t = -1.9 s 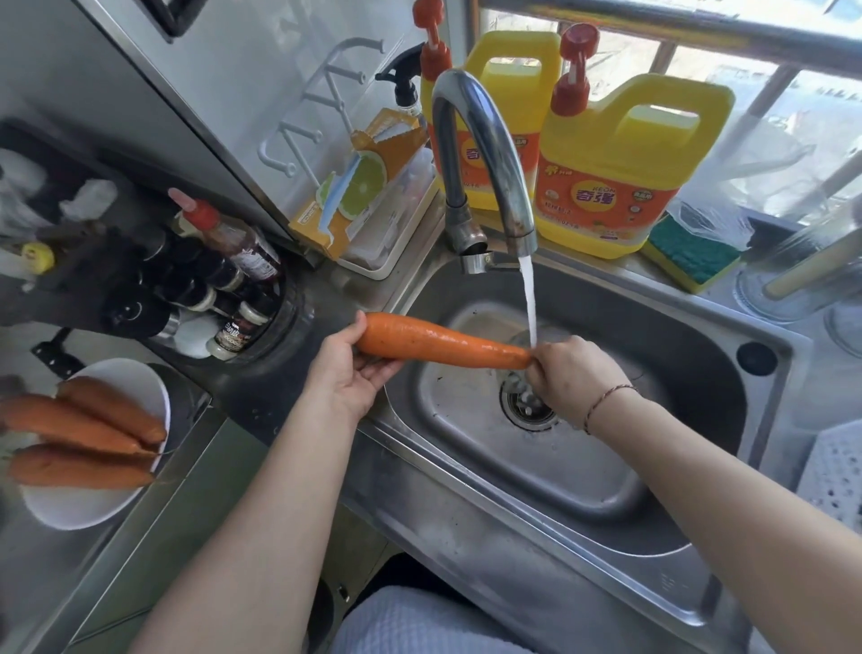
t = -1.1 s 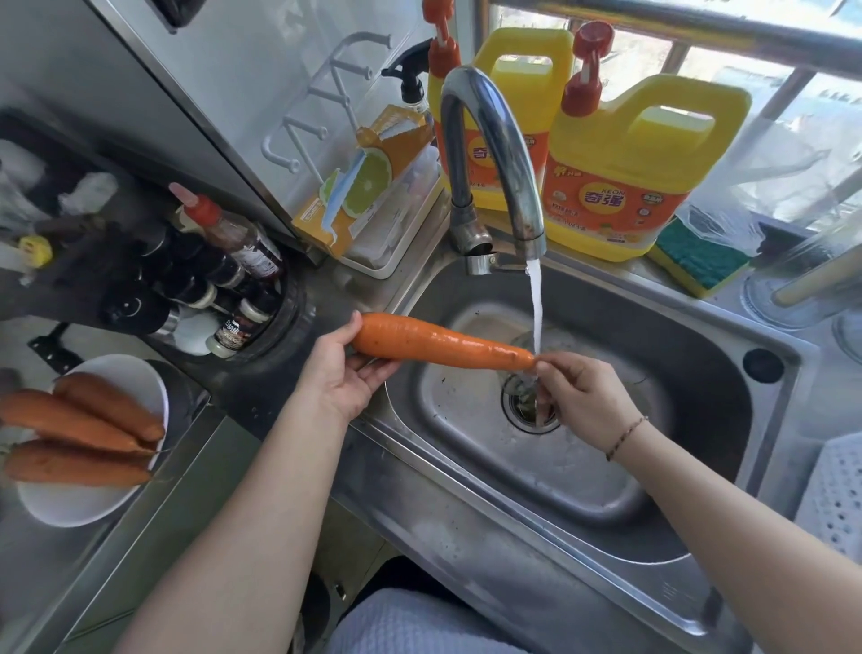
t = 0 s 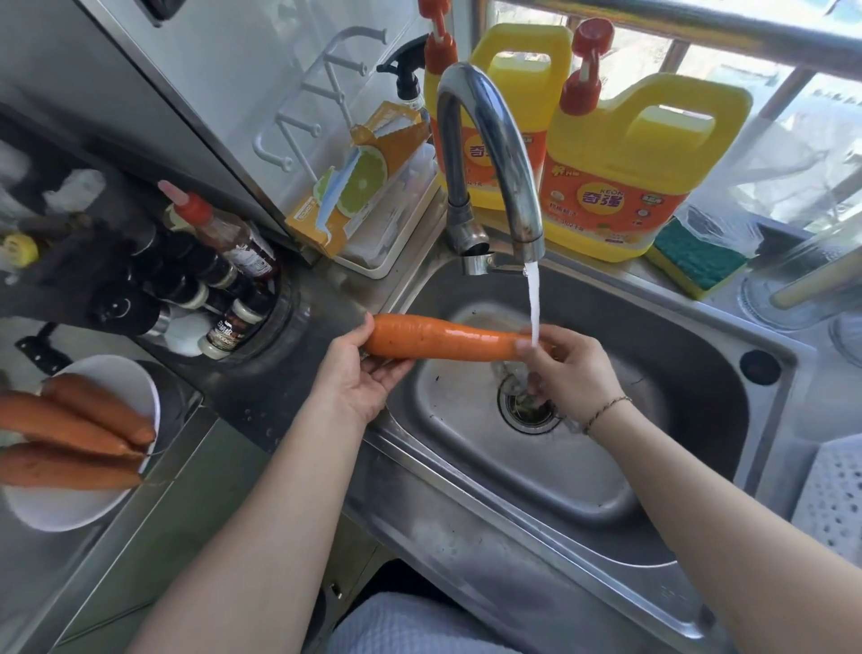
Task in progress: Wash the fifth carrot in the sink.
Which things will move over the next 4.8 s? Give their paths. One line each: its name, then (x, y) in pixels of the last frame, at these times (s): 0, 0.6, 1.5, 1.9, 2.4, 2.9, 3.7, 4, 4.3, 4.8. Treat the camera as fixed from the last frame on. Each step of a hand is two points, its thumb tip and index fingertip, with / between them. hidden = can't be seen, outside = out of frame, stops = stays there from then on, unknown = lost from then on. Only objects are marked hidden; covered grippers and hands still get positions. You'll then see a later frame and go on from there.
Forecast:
large orange carrot: (444, 340) (455, 339) (524, 353) (525, 373) (533, 364) (534, 362) (544, 357) (540, 354) (533, 356) (532, 357)
left hand: (375, 314)/(383, 332) (381, 313)/(388, 333) (532, 338)/(459, 303) (489, 320)/(469, 300) (513, 332)/(486, 293) (509, 322)/(486, 290) (546, 357)/(504, 297) (530, 336)/(499, 293) (512, 324)/(493, 299) (524, 329)/(485, 297)
right hand: (520, 340)/(515, 339) (526, 346)/(530, 324) (544, 386)/(561, 406) (531, 418)/(549, 424) (541, 413)/(563, 418) (541, 414)/(565, 420) (553, 411)/(575, 419) (545, 407)/(571, 419) stops

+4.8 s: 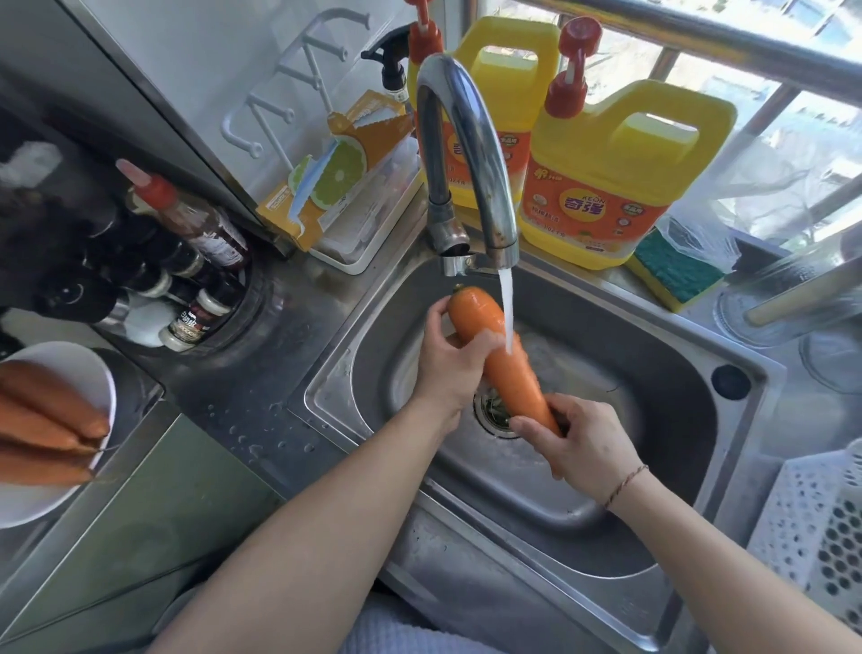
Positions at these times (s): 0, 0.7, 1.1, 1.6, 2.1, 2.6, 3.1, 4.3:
large orange carrot: (506, 364) (518, 364) (512, 383) (498, 360) (512, 367) (517, 366) (445, 387) (112, 396)
left hand: (500, 334)/(463, 299) (467, 300)/(466, 302) (487, 310)/(473, 299) (454, 297)/(452, 288) (483, 276)/(482, 292) (481, 288)/(470, 295) (397, 329)/(402, 328) outside/(9, 356)
right hand: (512, 416)/(535, 430) (537, 376)/(527, 390) (508, 349)/(490, 353) (492, 360)/(490, 337) (499, 360)/(514, 384) (557, 375)/(542, 428) (517, 440)/(503, 428) (219, 445)/(190, 433)

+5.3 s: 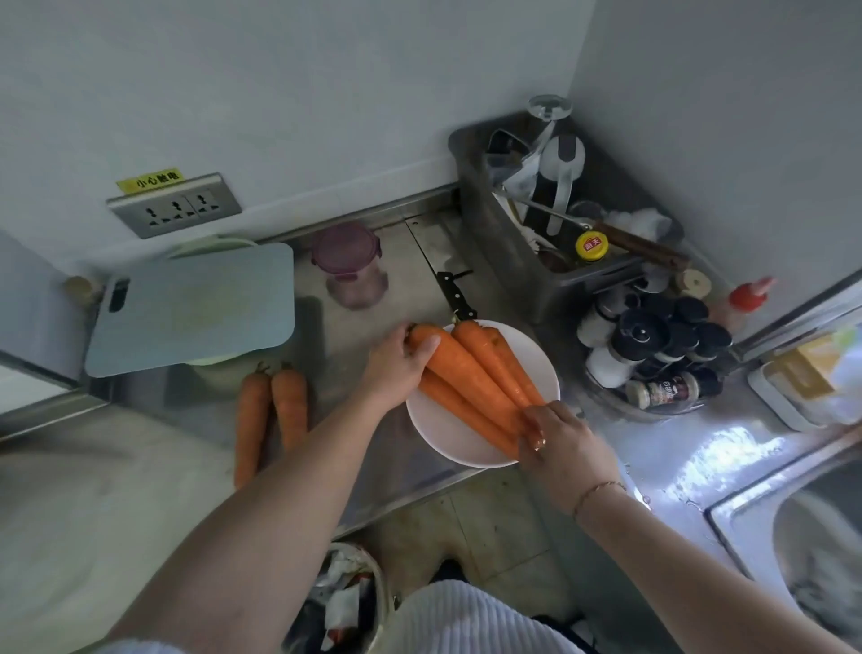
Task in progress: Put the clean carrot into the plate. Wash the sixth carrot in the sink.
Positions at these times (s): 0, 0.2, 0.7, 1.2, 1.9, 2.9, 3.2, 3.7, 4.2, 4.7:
smaller orange carrot with stem: (291, 406) (291, 406) (291, 406) (302, 419) (379, 421) outside outside outside outside outside
left hand: (437, 336)/(415, 325) (437, 337)/(408, 321) (295, 427)/(282, 407) (274, 433)/(289, 431) (329, 367)/(338, 370) outside outside outside outside outside
right hand: (520, 437)/(520, 416) (517, 430)/(518, 399) (335, 458)/(332, 419) (278, 465)/(312, 452) (390, 472)/(386, 464) outside outside outside outside outside

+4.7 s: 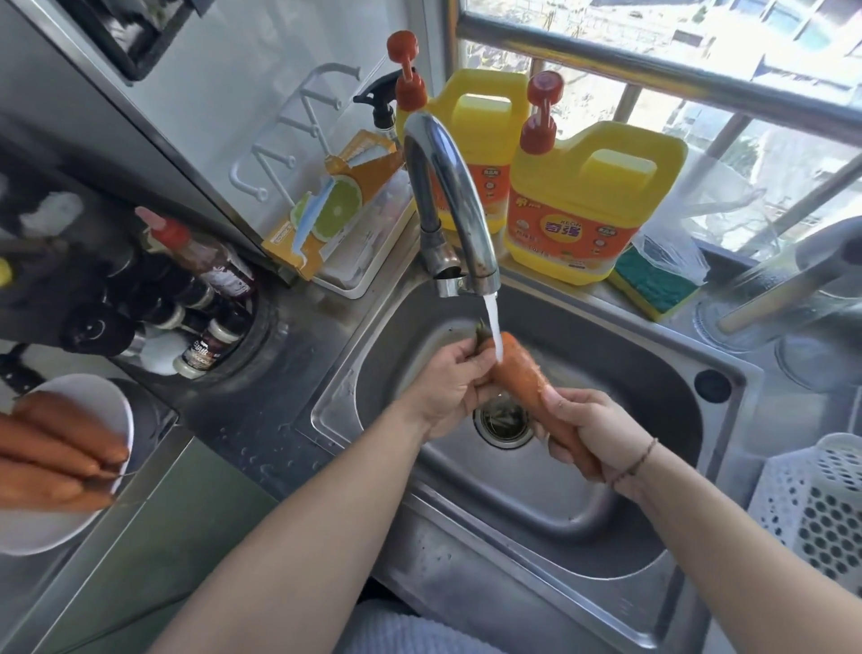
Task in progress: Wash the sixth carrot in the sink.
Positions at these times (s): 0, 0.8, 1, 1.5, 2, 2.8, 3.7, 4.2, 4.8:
smaller orange carrot with stem: (541, 401) (537, 385) (540, 398) (525, 399) (535, 405) (535, 397) (543, 391) (529, 395) (526, 390)
left hand: (498, 353)/(511, 347) (503, 349)/(510, 346) (493, 355)/(504, 349) (494, 349)/(504, 358) (498, 360)/(511, 353) (498, 365)/(513, 342) (512, 365)/(508, 354) (509, 368)/(498, 347) (497, 372)/(506, 354)
right hand: (534, 391)/(528, 419) (526, 392)/(536, 405) (532, 391)/(527, 416) (528, 397)/(528, 426) (534, 400)/(533, 431) (538, 392)/(532, 424) (544, 404)/(561, 378) (525, 408)/(535, 391) (512, 409)/(524, 408)

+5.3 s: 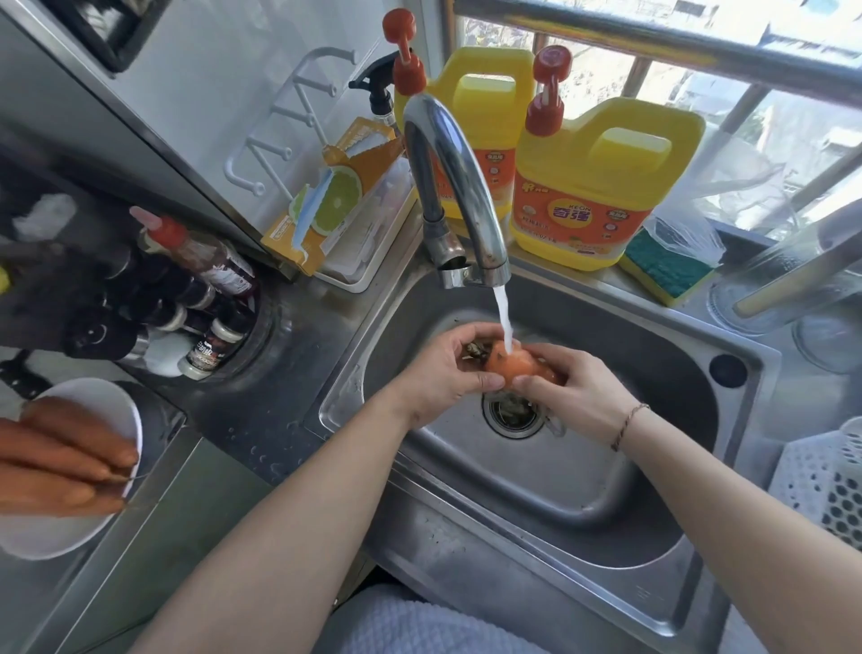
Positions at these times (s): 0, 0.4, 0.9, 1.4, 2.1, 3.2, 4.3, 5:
smaller orange carrot with stem: (523, 367) (519, 370) (527, 375) (518, 376) (528, 382) (534, 388) (527, 387) (520, 371)
left hand: (500, 386)/(506, 339) (509, 381)/(517, 338) (511, 382)/(520, 341) (503, 380)/(505, 341) (509, 386)/(520, 346) (512, 391)/(527, 349) (502, 384)/(514, 351) (484, 331)/(489, 323)
right hand: (507, 383)/(513, 353) (513, 342)/(510, 352) (510, 354)/(503, 353) (504, 352)/(501, 355) (503, 358)/(499, 355) (505, 369)/(488, 353) (505, 359)/(484, 362) (531, 402)/(525, 372)

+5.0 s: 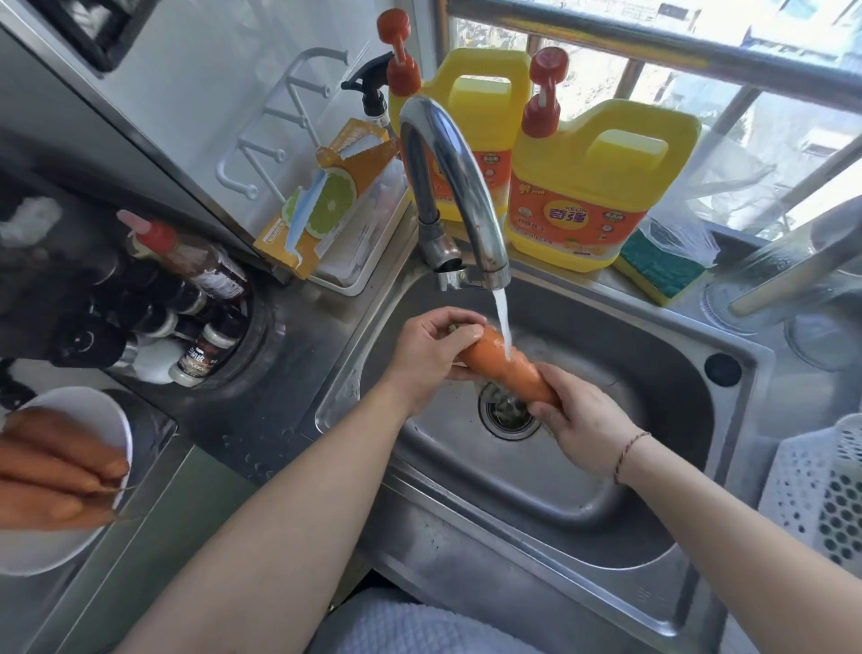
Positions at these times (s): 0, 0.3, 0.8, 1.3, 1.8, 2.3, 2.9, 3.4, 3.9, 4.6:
smaller orange carrot with stem: (519, 373) (524, 371) (538, 391) (528, 405) (528, 404) (526, 403) (517, 403) (505, 393) (512, 395) (503, 392)
left hand: (482, 334)/(487, 326) (497, 346)/(489, 330) (532, 372)/(518, 340) (516, 353)/(514, 346) (528, 373)/(513, 342) (529, 386)/(510, 345) (513, 355)/(500, 347) (490, 334)/(480, 353) (513, 346)/(497, 359) (481, 330)/(486, 358)
right hand: (529, 404)/(523, 374) (531, 401)/(539, 359) (531, 414)/(540, 421) (528, 408)/(527, 439) (524, 421)/(519, 421) (524, 418)/(520, 420) (518, 421)/(514, 419) (506, 416)/(511, 421) (513, 414)/(523, 428) (505, 416)/(514, 419)

